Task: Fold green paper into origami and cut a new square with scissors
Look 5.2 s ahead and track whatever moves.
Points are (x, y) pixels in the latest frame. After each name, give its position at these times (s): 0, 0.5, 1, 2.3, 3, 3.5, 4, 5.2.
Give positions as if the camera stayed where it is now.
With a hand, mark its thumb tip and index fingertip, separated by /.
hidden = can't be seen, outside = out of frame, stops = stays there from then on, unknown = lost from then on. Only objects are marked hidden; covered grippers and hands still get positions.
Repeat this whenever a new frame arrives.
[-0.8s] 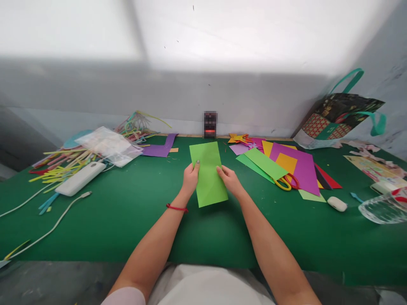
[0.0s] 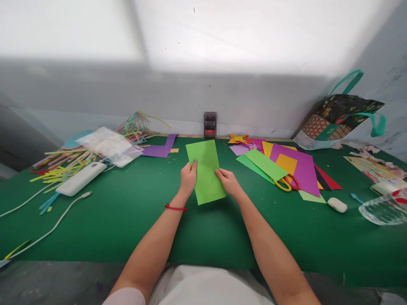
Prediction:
light green folded paper sheet: (206, 172) (203, 170) (201, 170) (202, 170) (208, 175) (210, 180) (211, 186) (220, 157)
left hand: (198, 160)/(197, 169) (195, 158)/(196, 165) (193, 157)/(196, 162) (192, 157)/(194, 163) (202, 161)/(202, 169) (207, 164)/(208, 169) (211, 169)/(212, 173) (185, 155)/(194, 160)
right hand: (214, 170)/(221, 180) (214, 171)/(222, 180) (210, 171)/(208, 177) (213, 169)/(214, 179) (214, 169)/(214, 177) (219, 165)/(219, 175) (221, 164)/(223, 174) (226, 165)/(224, 163)

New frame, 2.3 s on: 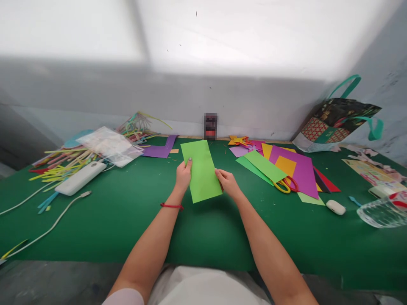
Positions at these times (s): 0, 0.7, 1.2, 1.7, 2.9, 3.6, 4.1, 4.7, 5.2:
light green folded paper sheet: (202, 171) (208, 176) (210, 181) (211, 187) (220, 158) (215, 180) (214, 189) (214, 196) (214, 189)
left hand: (192, 157)/(194, 164) (202, 162)/(202, 170) (207, 165)/(208, 170) (211, 170)/(212, 174) (185, 155)/(194, 161) (211, 172)/(209, 170) (212, 170)/(211, 174) (210, 168)/(208, 173) (205, 163)/(200, 174)
right hand: (213, 170)/(214, 180) (213, 170)/(214, 178) (219, 166)/(218, 176) (221, 165)/(222, 175) (226, 166)/(223, 165) (228, 161)/(225, 168) (231, 161)/(228, 171) (228, 162)/(220, 167) (221, 167)/(220, 172)

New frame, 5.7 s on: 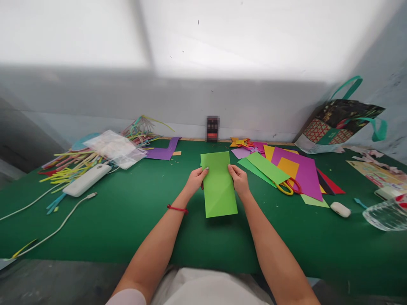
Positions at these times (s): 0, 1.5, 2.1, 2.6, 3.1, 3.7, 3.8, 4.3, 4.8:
light green folded paper sheet: (218, 184) (216, 188) (214, 174) (219, 167) (219, 165) (220, 159) (220, 159) (214, 156) (231, 161)
left hand: (210, 168)/(205, 177) (213, 171)/(209, 178) (211, 168)/(209, 175) (214, 172)/(214, 176) (213, 169)/(212, 175) (216, 173)/(210, 180) (215, 172)/(208, 180) (212, 169)/(207, 177) (216, 172)/(215, 179)

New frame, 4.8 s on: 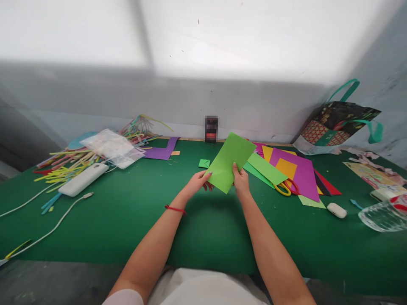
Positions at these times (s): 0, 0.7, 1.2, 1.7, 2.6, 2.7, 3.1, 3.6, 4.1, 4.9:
light green folded paper sheet: (230, 162) (230, 162) (224, 163) (227, 163) (226, 163) (228, 164) (223, 162) (219, 164) stops
left hand: (215, 172)/(214, 179) (215, 177)/(211, 179) (209, 171)/(210, 168) (216, 193)/(217, 178) (217, 186)/(216, 175) (218, 189)/(218, 169) (212, 169)/(213, 170) (206, 166)/(212, 166) (208, 168)/(211, 168) (202, 169)/(203, 162)
right hand: (232, 161)/(230, 171) (237, 165)/(230, 174) (229, 164)/(226, 169) (229, 164)/(229, 170) (234, 160)/(227, 168) (236, 160)/(229, 168) (233, 162)/(231, 162) (227, 165)/(227, 164) (226, 166)/(224, 168) (227, 166)/(226, 164)

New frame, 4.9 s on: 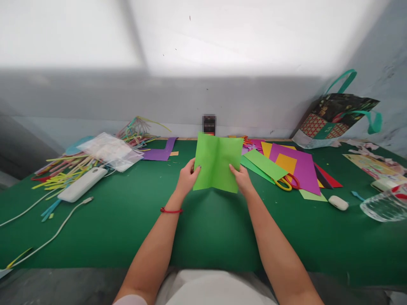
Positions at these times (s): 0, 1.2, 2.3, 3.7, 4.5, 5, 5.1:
light green folded paper sheet: (218, 163) (223, 177) (221, 164) (219, 171) (219, 172) (219, 172) (216, 173)
left hand: (201, 168)/(202, 161) (213, 172)/(214, 176) (208, 170)/(203, 176) (207, 166)/(208, 170) stops
right hand: (226, 164)/(225, 162) (226, 166)/(221, 166) (221, 172)/(218, 169) (223, 166)/(221, 166) (228, 163)/(225, 163) (225, 165)/(227, 167) (223, 166)/(225, 168)

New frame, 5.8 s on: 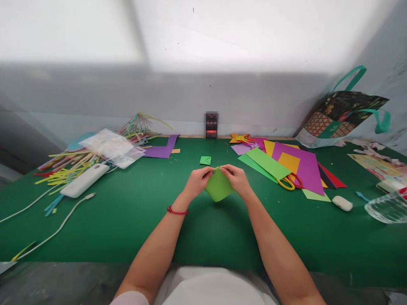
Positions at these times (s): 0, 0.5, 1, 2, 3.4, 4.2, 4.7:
right hand: (220, 169)/(216, 171) (220, 169)/(217, 171) (221, 169)/(216, 171) (220, 169)/(215, 170) (220, 169)/(217, 172) (220, 171)/(222, 176) (224, 169)/(226, 176)

